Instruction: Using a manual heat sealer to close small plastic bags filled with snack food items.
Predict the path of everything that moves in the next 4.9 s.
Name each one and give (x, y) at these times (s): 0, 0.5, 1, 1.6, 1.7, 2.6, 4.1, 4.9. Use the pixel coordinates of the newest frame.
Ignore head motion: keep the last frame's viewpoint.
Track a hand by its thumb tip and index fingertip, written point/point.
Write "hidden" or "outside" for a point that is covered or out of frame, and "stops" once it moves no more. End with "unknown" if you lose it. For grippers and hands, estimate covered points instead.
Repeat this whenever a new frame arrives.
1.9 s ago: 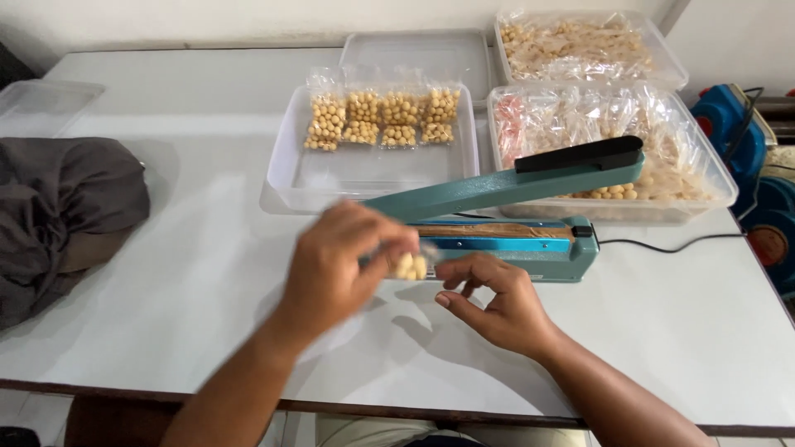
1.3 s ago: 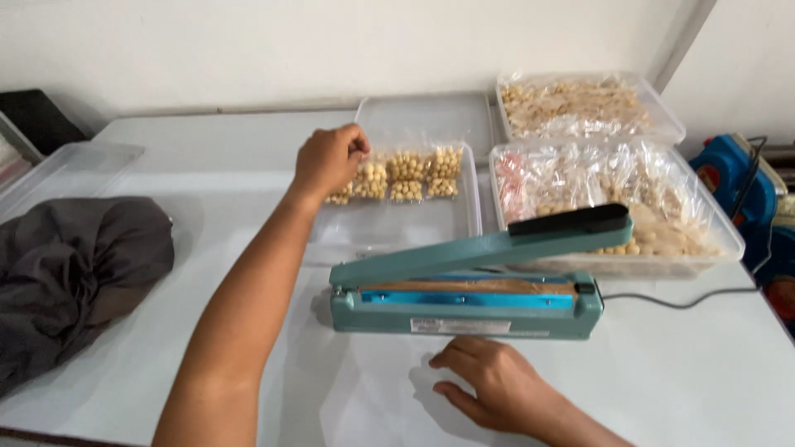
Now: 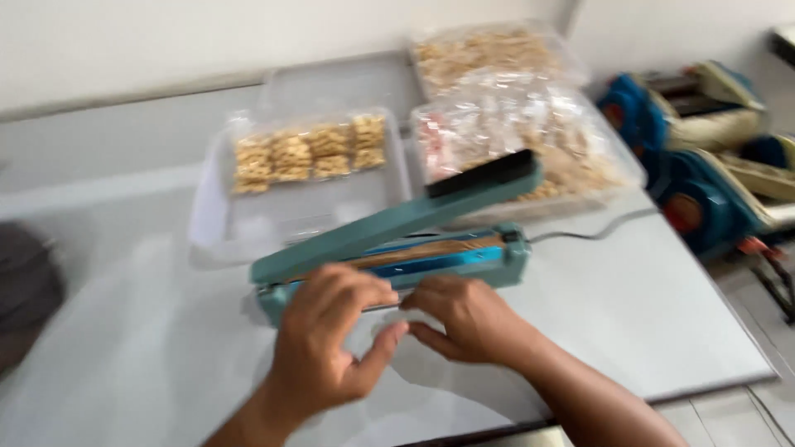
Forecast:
small clear bag of round snacks: hidden hidden hidden (517, 244) (498, 275) (395, 304) stops
left hand: (402, 320)/(394, 302) (422, 340)/(419, 313) (424, 343)/(420, 313) (429, 344)/(424, 314) (437, 352)/(425, 305) (402, 321)/(405, 299) (381, 294)/(390, 287) (407, 321)/(393, 291)
right hand: (407, 326)/(403, 310) (520, 195)/(523, 152) (513, 169)/(519, 165) (560, 229)/(564, 234) (534, 255)/(535, 260) (417, 305)/(422, 299) (422, 297)/(431, 291) (417, 301)/(416, 294)

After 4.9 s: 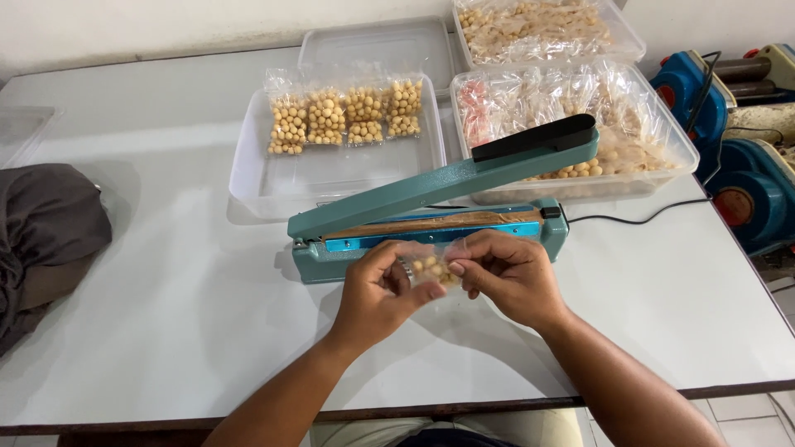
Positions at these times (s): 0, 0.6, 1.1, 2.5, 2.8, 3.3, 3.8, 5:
left hand: (441, 286)/(428, 256) (433, 271)/(427, 263) (414, 259)/(421, 249) (394, 251)/(401, 254) (430, 280)/(424, 265) (421, 264)/(421, 257) (411, 261)/(415, 238) (404, 259)/(412, 256)
right hand: (453, 268)/(452, 261) (451, 271)/(454, 262) (459, 265)/(456, 257) (454, 262)/(452, 265) (466, 253)/(463, 256) (454, 262)/(450, 251) stops

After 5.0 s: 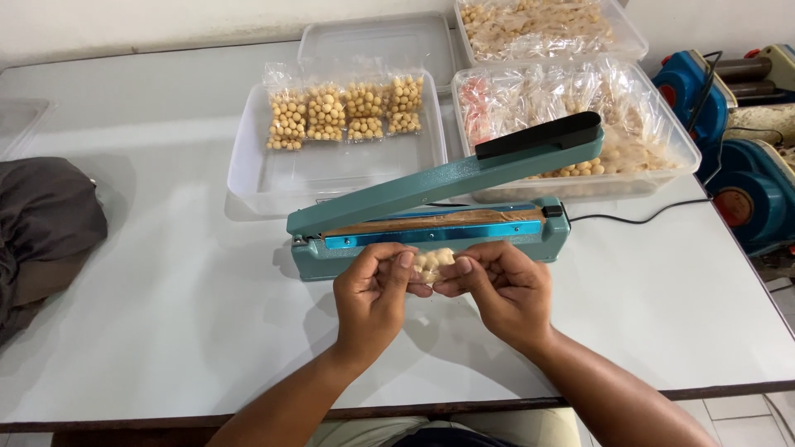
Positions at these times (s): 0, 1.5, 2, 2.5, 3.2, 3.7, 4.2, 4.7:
small clear bag of round snacks: (431, 264) (449, 270) (448, 270) (446, 267) (420, 247) (410, 243) stops
left hand: (405, 258)/(413, 255) (466, 326)/(441, 261) (458, 301)/(447, 271) (461, 296)/(453, 286) (432, 257)/(424, 271) (418, 250)/(414, 270) (414, 251)/(419, 263) (414, 249)/(418, 264)
right hand: (461, 262)/(457, 261) (486, 236)/(482, 247) (482, 232)/(477, 245) (513, 216)/(521, 204) (522, 216)/(525, 204) (512, 217)/(532, 185) (469, 192)/(502, 117) (479, 218)/(508, 151)

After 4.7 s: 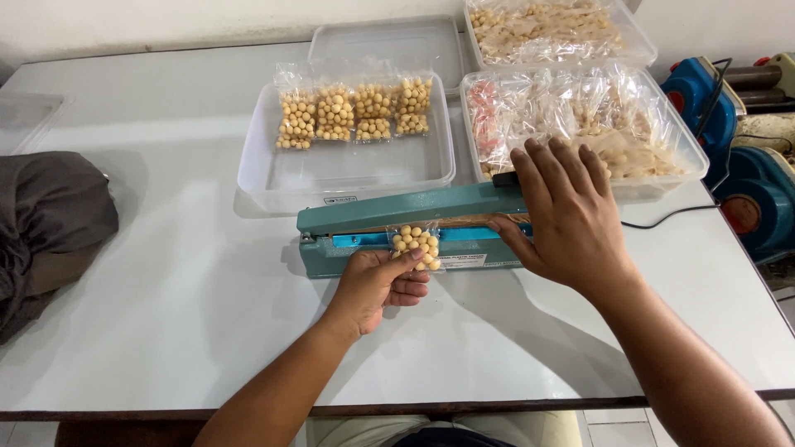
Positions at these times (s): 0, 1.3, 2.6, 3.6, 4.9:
left hand: (421, 249)/(425, 264) (422, 251)/(425, 266) (454, 287)/(413, 201) stops
right hand: (488, 219)/(518, 153) (485, 235)/(518, 172) (480, 239)/(515, 174) (483, 244)/(508, 172) (479, 243)/(505, 170)

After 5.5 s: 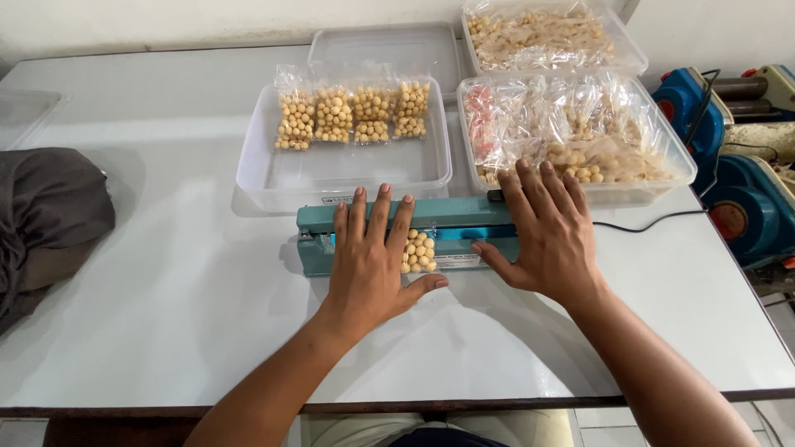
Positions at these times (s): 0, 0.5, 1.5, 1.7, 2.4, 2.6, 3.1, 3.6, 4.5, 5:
small clear bag of round snacks: (417, 250) (417, 250) (412, 247) (411, 243) (407, 234) (400, 233) (422, 254) stops
teal heat sealer with black handle: (440, 230) (439, 232) (439, 214) stops
left hand: (451, 282)/(410, 199) (451, 290)/(409, 203) (419, 270)/(368, 309) (402, 261)/(381, 294) (399, 251)/(402, 280) (401, 255)/(405, 286) (416, 279)/(410, 250) (416, 274)/(410, 246) (423, 283)/(415, 259) (422, 276)/(414, 264)
right hand: (474, 245)/(500, 173) (471, 249)/(501, 174) (475, 194)/(500, 161) (444, 267)/(456, 259) (412, 238)/(412, 259) (417, 246)/(417, 263) (440, 278)/(449, 278) (438, 266)/(437, 251) (438, 273)/(443, 266) (433, 270)/(437, 263)

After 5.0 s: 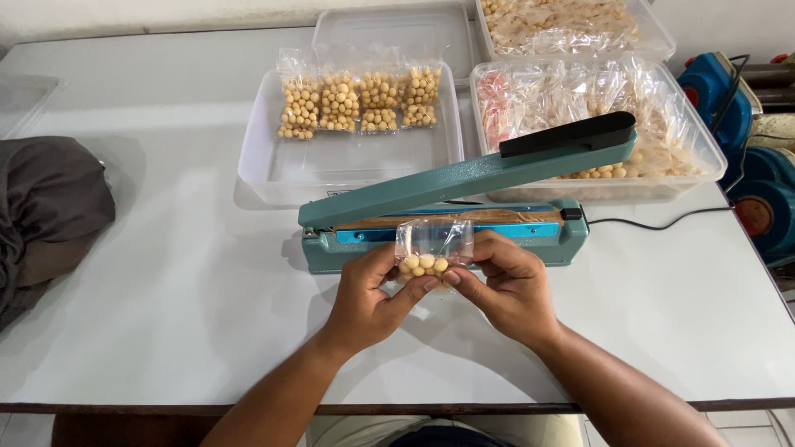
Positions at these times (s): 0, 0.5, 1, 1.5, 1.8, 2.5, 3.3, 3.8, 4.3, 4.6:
small clear bag of round snacks: (430, 257) (430, 259) (429, 260) (428, 262) (428, 263) (425, 271) (476, 304) (447, 267) (442, 272) (433, 275)
left hand: (434, 279)/(425, 266) (433, 279)/(424, 271) (433, 279)/(426, 273) (434, 275)/(420, 273) (435, 275)/(423, 273) (443, 286)/(431, 275) (463, 316)/(457, 293) (448, 281)/(439, 258) (440, 275)/(436, 258) (431, 264)/(427, 259)
right hand: (446, 273)/(449, 265) (447, 274)/(452, 268) (447, 271)/(453, 270) (448, 276)/(452, 267) (446, 274)/(452, 268) (471, 260)/(467, 248) (486, 250)/(468, 242) (458, 263)/(462, 249) (457, 264)/(466, 261) (443, 281)/(456, 264)

